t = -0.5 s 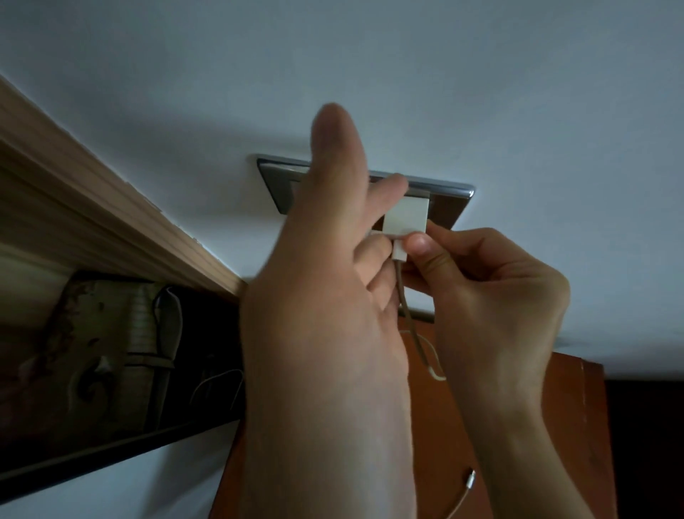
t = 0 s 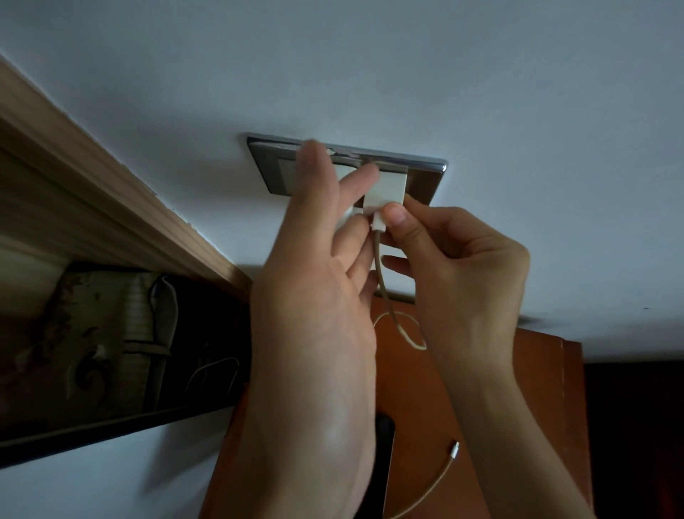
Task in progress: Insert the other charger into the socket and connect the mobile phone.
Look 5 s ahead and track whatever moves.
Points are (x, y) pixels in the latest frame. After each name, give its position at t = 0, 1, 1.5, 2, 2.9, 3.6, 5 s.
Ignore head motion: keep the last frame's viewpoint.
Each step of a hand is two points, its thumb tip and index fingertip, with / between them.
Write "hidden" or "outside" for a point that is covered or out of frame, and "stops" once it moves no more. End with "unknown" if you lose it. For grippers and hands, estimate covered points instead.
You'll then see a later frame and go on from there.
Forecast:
white charger plug: (385, 190) (368, 172) hidden hidden hidden hidden hidden
white charging cable: (404, 333) (411, 407) (401, 410) (405, 415) (410, 454) (407, 431) (388, 428)
black smartphone: hidden (377, 452) (363, 463) (364, 462) (367, 475) (375, 484) (373, 503)
left hand: (388, 149)/(408, 137) (376, 453)/(391, 425) (374, 495)/(372, 480) (393, 500)/(342, 442) (387, 468)/(348, 449) (412, 492)/(346, 448) (364, 473)/(345, 442)
right hand: (393, 209)/(396, 198) (439, 450)/(425, 435) (439, 475)/(442, 473) outside outside outside outside

